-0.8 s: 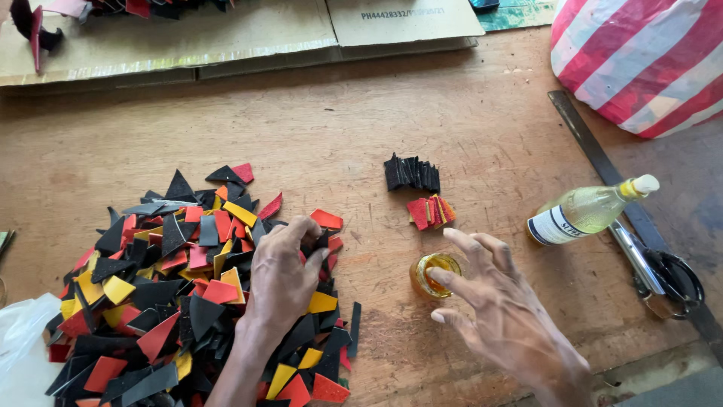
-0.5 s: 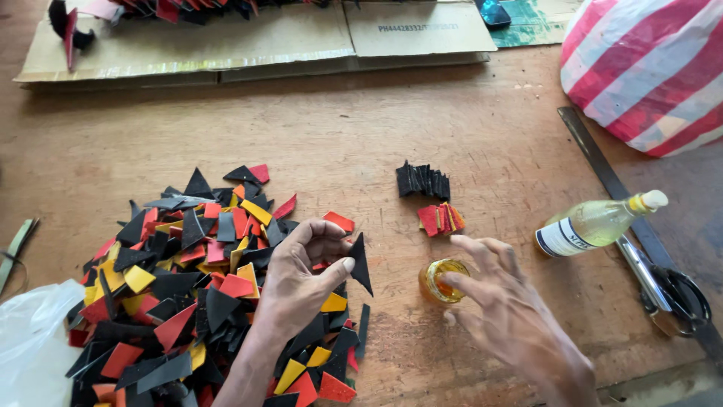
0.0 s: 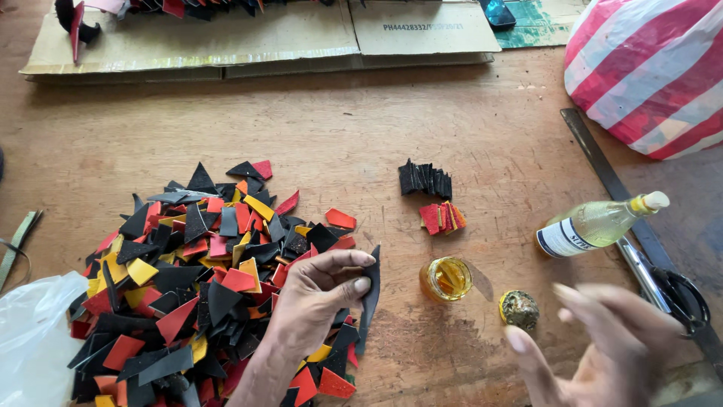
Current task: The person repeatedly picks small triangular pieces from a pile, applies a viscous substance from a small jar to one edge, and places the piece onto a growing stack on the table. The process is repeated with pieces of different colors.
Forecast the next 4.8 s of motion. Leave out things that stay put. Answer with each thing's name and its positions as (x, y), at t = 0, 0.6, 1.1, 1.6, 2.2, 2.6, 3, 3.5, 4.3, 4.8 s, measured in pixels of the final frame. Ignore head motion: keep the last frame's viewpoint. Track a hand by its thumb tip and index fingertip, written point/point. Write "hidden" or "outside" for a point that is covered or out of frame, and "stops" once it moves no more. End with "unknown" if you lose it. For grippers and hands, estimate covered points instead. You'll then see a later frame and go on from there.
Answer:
long black triangular piece: (372, 288) (385, 325) (383, 296) (378, 286) (379, 301) (381, 305) (382, 314) (378, 248) (402, 178) (405, 175)
left hand: (366, 282)/(370, 260) (376, 312)/(388, 286) (373, 306)/(383, 265) (373, 304)/(379, 253) (371, 315)/(382, 278) (371, 321)/(382, 281) (373, 327)/(384, 285) (375, 262)/(364, 240) (392, 183)/(389, 169) (376, 198)/(377, 170)
right hand: (506, 329)/(554, 295) (394, 375)/(412, 274) (394, 379)/(392, 308) (390, 393)/(370, 364) (413, 343)/(395, 307) (414, 345)/(396, 320) (413, 329)/(408, 283) (395, 384)/(379, 359) (425, 372)/(423, 334) (450, 357)/(453, 310)

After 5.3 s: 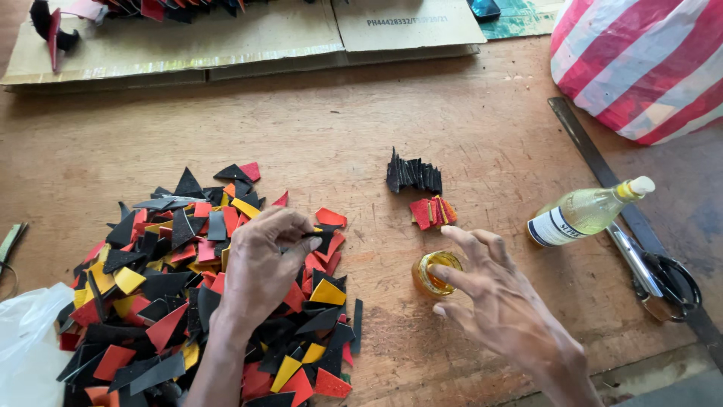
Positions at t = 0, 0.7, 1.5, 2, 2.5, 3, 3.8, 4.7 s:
wide black four-sided piece: (320, 241) (352, 261) (380, 299) (379, 294) (375, 284) (373, 277) (384, 293) (382, 169)
left hand: (317, 242)/(311, 228) (352, 265)/(353, 242) (372, 296)/(382, 275) (372, 289)/(380, 272) (366, 280)/(366, 263) (370, 278)/(361, 258) (375, 288)/(379, 274) (372, 175)/(378, 169)
right hand: (438, 314)/(430, 268) (479, 332)/(495, 281) (402, 385)/(397, 326) (404, 363)/(399, 327) (403, 363)/(388, 347) (453, 313)/(451, 277) (407, 351)/(421, 286) (467, 314)/(493, 257)

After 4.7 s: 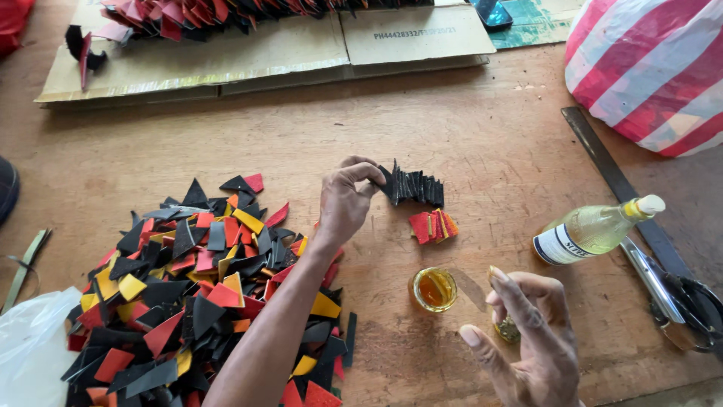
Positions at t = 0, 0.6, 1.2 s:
left hand: (378, 186)/(385, 180) (364, 197)/(381, 189) (309, 220)/(315, 212)

